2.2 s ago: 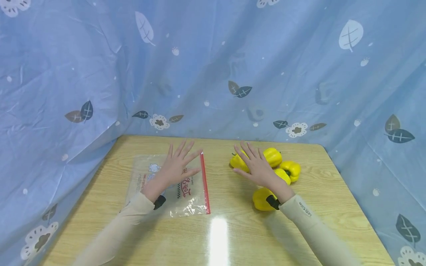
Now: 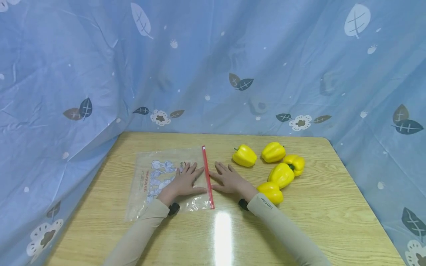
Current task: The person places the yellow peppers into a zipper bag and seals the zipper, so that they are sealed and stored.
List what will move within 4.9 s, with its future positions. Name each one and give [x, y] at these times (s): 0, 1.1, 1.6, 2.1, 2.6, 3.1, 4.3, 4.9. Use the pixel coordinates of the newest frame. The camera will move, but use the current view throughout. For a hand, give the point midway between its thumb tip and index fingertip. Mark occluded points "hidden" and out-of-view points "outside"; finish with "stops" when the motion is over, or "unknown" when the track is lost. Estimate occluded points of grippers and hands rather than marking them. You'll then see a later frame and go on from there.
clear plastic bag with red zipper: [170, 180] [172, 179] [171, 178] [169, 177] [167, 172] [168, 169] [168, 171] [166, 172]
left hand: [206, 179] [207, 175] [206, 172] [201, 165] [198, 159] stops
right hand: [210, 180] [207, 180] [206, 181] [206, 179] [205, 177] [205, 175] [207, 171] [220, 172]

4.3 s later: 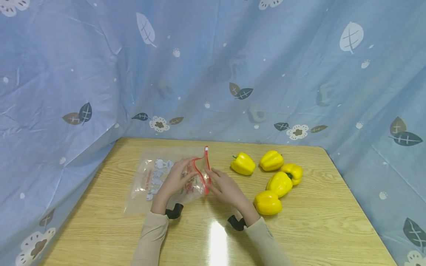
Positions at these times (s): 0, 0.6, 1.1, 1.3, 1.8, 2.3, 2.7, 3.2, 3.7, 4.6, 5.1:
yellow bell pepper: [268, 203] [268, 203] [268, 203] [268, 203] [268, 203] [268, 203] [268, 203] [265, 203] [257, 196] [235, 184] [225, 183]
right hand: [206, 178] [220, 179] [235, 182] [241, 183] [255, 193] [263, 201] [269, 206] [267, 204] [261, 197] [238, 185] [229, 183]

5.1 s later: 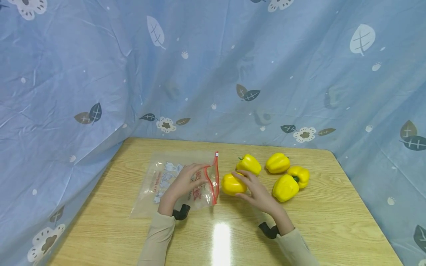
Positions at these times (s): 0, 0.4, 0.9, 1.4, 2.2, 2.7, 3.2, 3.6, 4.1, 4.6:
yellow bell pepper: [234, 185] [228, 185] [223, 186] [222, 187] [222, 188] [216, 189] [213, 189] [211, 188] stops
left hand: [210, 173] [211, 175] [212, 176] [214, 178] [214, 179] [215, 180] [215, 179] [216, 179] stops
right hand: [235, 185] [230, 185] [223, 187] [221, 187] [228, 188] [223, 188] [221, 188] [220, 188] stops

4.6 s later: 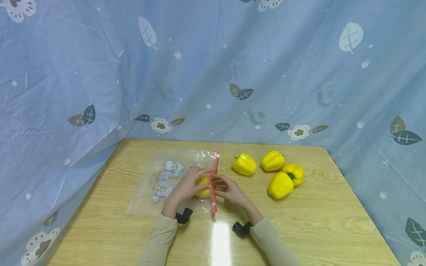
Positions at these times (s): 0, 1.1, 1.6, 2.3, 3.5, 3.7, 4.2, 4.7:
right hand: [213, 186] [224, 177] [237, 171] [256, 173] [298, 169] [301, 171] stops

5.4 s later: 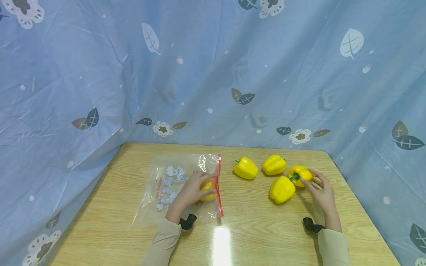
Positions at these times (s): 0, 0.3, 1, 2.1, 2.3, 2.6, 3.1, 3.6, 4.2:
yellow bell pepper: [300, 176] [304, 173] [302, 167] [276, 171] [272, 171] [262, 173] [246, 179] [236, 185] [228, 192]
right hand: [308, 175] [312, 172] [310, 168] [282, 170] [277, 171] [266, 174] [251, 180] [239, 186] [230, 192]

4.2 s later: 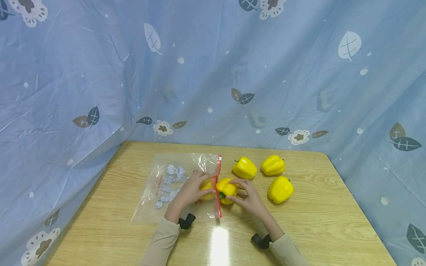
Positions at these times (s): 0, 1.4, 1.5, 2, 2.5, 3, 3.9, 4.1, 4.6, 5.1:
yellow bell pepper: [227, 191] [220, 196] [220, 196] [219, 196] [216, 196] [210, 197] [204, 199] stops
right hand: [230, 191] [227, 194] [226, 194] [224, 193] [224, 193] [221, 194] [216, 199] [214, 201] [217, 200] [219, 199]

